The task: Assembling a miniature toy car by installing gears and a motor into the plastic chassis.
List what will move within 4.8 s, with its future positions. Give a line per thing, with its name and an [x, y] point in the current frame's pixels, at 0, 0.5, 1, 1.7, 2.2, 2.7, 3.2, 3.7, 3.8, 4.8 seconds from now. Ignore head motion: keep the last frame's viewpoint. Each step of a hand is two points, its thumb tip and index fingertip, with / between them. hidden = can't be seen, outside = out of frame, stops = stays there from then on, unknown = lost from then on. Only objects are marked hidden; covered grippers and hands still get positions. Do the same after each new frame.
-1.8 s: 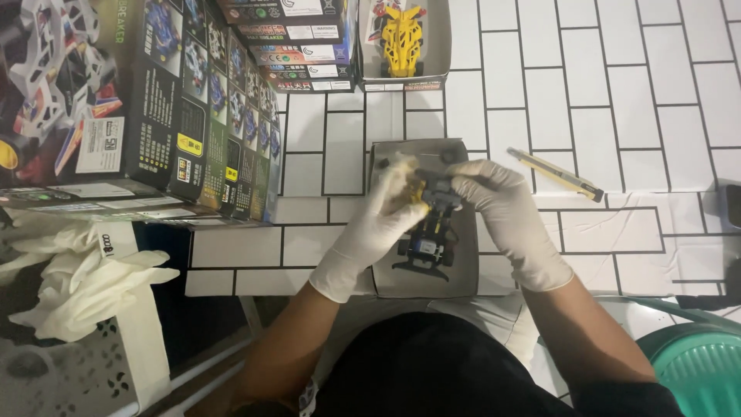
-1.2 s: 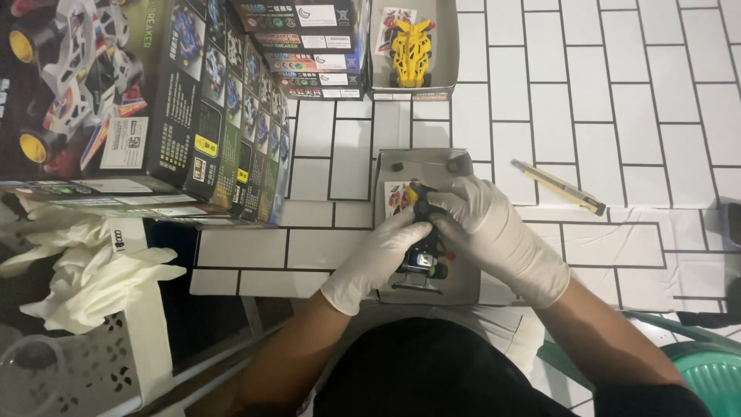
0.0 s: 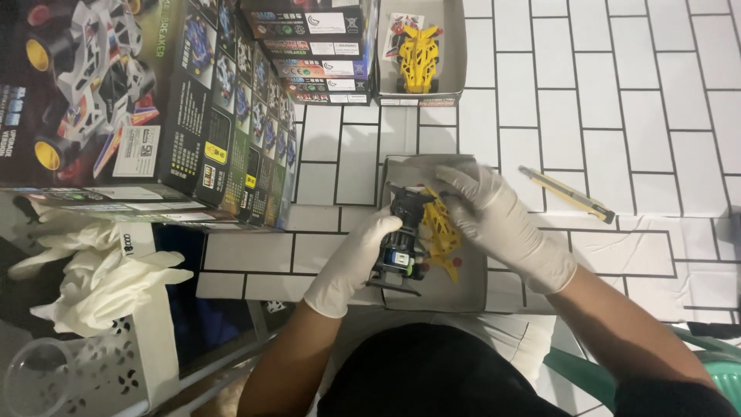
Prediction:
black plastic toy car chassis: [402, 237] [410, 238] [411, 236] [405, 228] [404, 227] [408, 226] [416, 228] [403, 208] [408, 210] [409, 229]
left hand: [408, 218]/[422, 203] [416, 225]/[428, 206] [412, 221]/[415, 214] [407, 211]/[407, 202] [404, 211]/[406, 201] [411, 216]/[418, 200] [430, 223]/[426, 201] [403, 197]/[390, 176] [424, 206]/[401, 180] [427, 265]/[388, 216]
right hand: [449, 191]/[435, 180] [426, 215]/[424, 210] [428, 212]/[426, 210] [447, 196]/[439, 199] [442, 205]/[432, 206] [426, 223]/[425, 210] [417, 222]/[420, 217] [426, 237]/[426, 215] [422, 237]/[418, 226] [488, 229]/[480, 214]

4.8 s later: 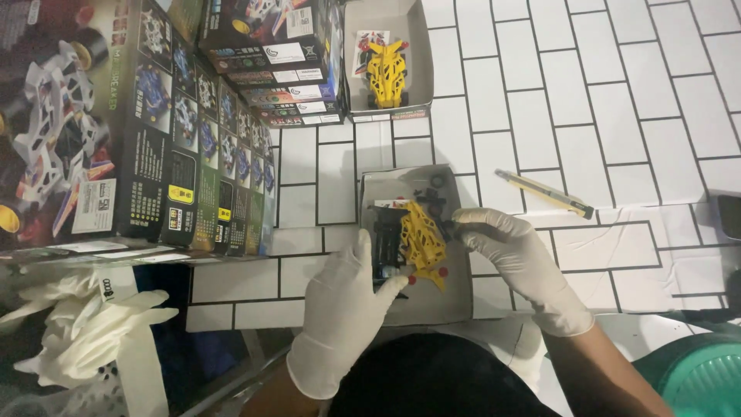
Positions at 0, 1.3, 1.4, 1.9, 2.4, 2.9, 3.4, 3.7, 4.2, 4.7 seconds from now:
black plastic toy car chassis: [388, 246] [385, 252] [385, 252] [405, 213] [402, 249] [404, 255] [381, 270] [388, 291] [390, 282] [401, 287]
thin metal axle with wheel: hidden hidden hidden hidden hidden hidden [457, 233] [423, 266] [430, 215] hidden
left hand: [407, 281]/[365, 235] [402, 210]/[391, 189] [397, 221]/[381, 209] [366, 189]/[366, 184] [317, 230]/[355, 191] [416, 231]/[412, 210] [401, 237]/[402, 222] [413, 274]/[413, 243] [407, 274]/[405, 239] [414, 250]/[404, 251]
right hand: [464, 240]/[455, 224] [425, 183]/[412, 171] [434, 184]/[422, 174] [471, 221]/[469, 197] [431, 233]/[431, 230] [426, 241]/[429, 237] [459, 252]/[466, 240] [422, 254]/[417, 253] [443, 232]/[428, 197] [472, 222]/[463, 227]

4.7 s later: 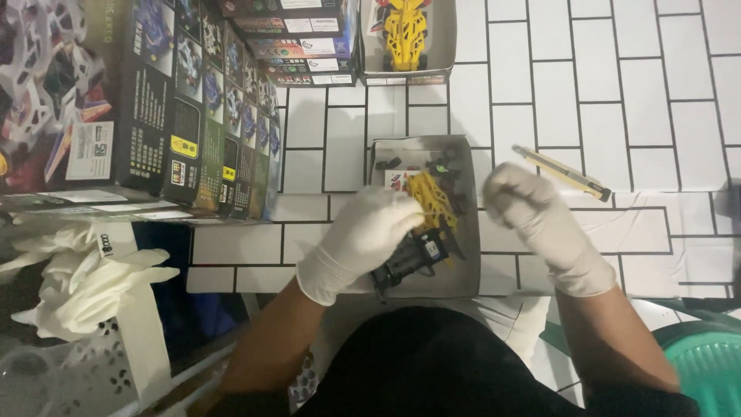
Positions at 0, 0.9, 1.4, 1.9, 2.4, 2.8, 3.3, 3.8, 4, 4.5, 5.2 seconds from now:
black plastic toy car chassis: [411, 258] [411, 258] [411, 258] [414, 252] [420, 243] [419, 242] [414, 243] [415, 251] stops
yellow utility knife: [562, 174] [562, 174] [562, 174] [562, 174] [562, 174] [562, 174] [562, 174] [562, 174] [552, 166] [523, 200] [464, 237]
small silver and blue motor: [432, 249] [432, 249] [432, 249] [432, 249] hidden hidden hidden [444, 218] [418, 211] [404, 207] [416, 234]
left hand: [425, 222]/[415, 223] [437, 206]/[444, 183] [428, 186]/[439, 164] [409, 256]/[391, 240] [415, 233]/[404, 229] [414, 227]/[402, 230] [413, 233]/[389, 236] [457, 227]/[462, 202] [420, 202]/[430, 195] [395, 189]/[425, 190] [407, 213]/[440, 222]
right hand: [490, 197]/[480, 201] [430, 200]/[432, 190] [433, 176]/[430, 166] [438, 229]/[427, 198] [445, 248]/[428, 213] [435, 247]/[430, 217] [431, 254]/[435, 244] [475, 228]/[467, 209] [541, 168]/[559, 138] [513, 209]/[515, 195] [452, 249]/[442, 221]

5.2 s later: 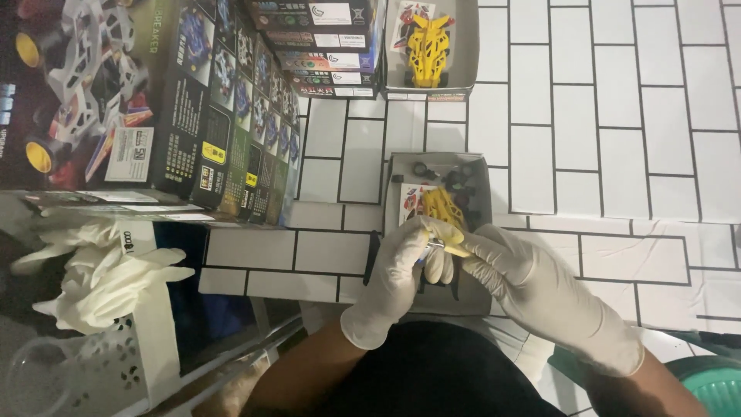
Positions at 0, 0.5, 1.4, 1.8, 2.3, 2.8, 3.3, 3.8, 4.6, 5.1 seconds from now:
black plastic toy car chassis: [415, 266] [415, 266] [415, 266] [415, 266] [415, 266] [415, 266] [424, 251] [422, 225] stops
yellow utility knife: [477, 257] [479, 266] [467, 268] [462, 267] [518, 224] [555, 205] [555, 212] stops
small silver and blue motor: [428, 250] [423, 257] hidden hidden [413, 217] hidden hidden hidden hidden hidden
left hand: [421, 229]/[453, 240] [446, 257]/[455, 254] [439, 259]/[442, 252] [438, 257]/[441, 242] [415, 225]/[414, 184] [393, 235]/[374, 200] [403, 226]/[404, 219] [377, 183]/[365, 141] [403, 224]/[401, 200] [408, 226]/[400, 208]
right hand: [464, 268]/[455, 240] [460, 278]/[449, 277] [451, 281]/[438, 257] [460, 254]/[454, 248] [513, 232]/[500, 228] [559, 211]/[556, 199] [453, 259]/[448, 228] [435, 244]/[444, 231] [431, 267]/[426, 237] [422, 258]/[423, 255]

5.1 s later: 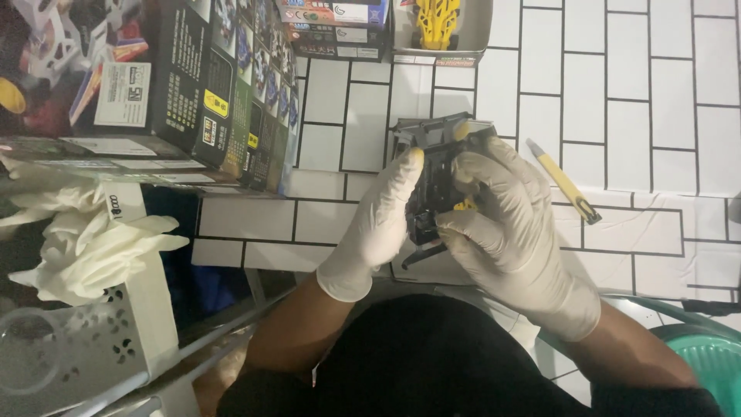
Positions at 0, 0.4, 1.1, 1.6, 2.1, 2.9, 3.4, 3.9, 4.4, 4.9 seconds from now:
black plastic toy car chassis: [431, 189] [399, 174] [422, 187] [420, 188] [421, 192] [426, 199] [444, 199] [450, 182] [506, 152] [506, 152]
gray cardboard parts tray: [446, 203] [446, 203] [446, 203] [446, 203] [446, 203] [446, 203] [446, 203] [446, 203] [456, 191] [505, 174]
left hand: [412, 194]/[406, 175] [391, 123]/[402, 128] [401, 189]/[405, 154] [393, 174]/[397, 165] [401, 190]/[407, 161] [419, 142]/[449, 143] [438, 155]/[455, 140] [449, 158]/[431, 134] [407, 179]/[393, 172] [452, 152]/[448, 143]
right hand: [442, 221]/[445, 217] [467, 200]/[456, 193] [440, 215]/[429, 202] [430, 214]/[425, 201] [424, 221]/[425, 205] [432, 206]/[439, 219] [445, 208]/[447, 213] [478, 188]/[474, 173] [505, 191]/[507, 187] [551, 166]/[558, 166]

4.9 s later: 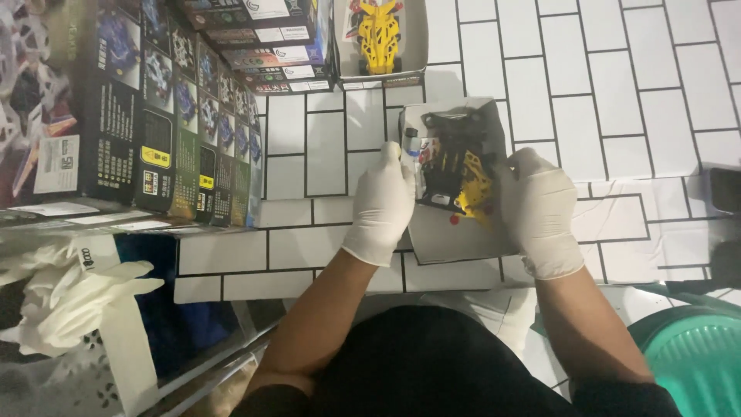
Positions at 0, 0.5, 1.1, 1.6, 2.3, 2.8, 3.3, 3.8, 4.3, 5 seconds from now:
gray cardboard parts tray: [459, 182] [454, 182] [336, 213] [405, 189] [375, 190] [367, 204] [375, 236] [421, 248] hidden hidden
box lid with blue car picture: hidden hidden [457, 187] [542, 158] [434, 165] [422, 186] [421, 187] [431, 173] [434, 179] [438, 176]
left hand: [402, 167]/[398, 159] [388, 160]/[384, 158] [286, 196]/[281, 189] [399, 203]/[382, 151] [435, 247]/[382, 199] [413, 265]/[365, 217] [392, 270]/[371, 248] [397, 249]/[384, 255] [393, 262]/[396, 216] [403, 262]/[403, 213]
right hand: [503, 169]/[510, 167] [502, 167]/[513, 151] [392, 200]/[391, 169] [620, 176]/[662, 132] [485, 186]/[489, 145] [466, 193]/[465, 159] [473, 267]/[451, 206] [480, 253]/[466, 197] [490, 269]/[460, 208] [504, 246]/[489, 214]

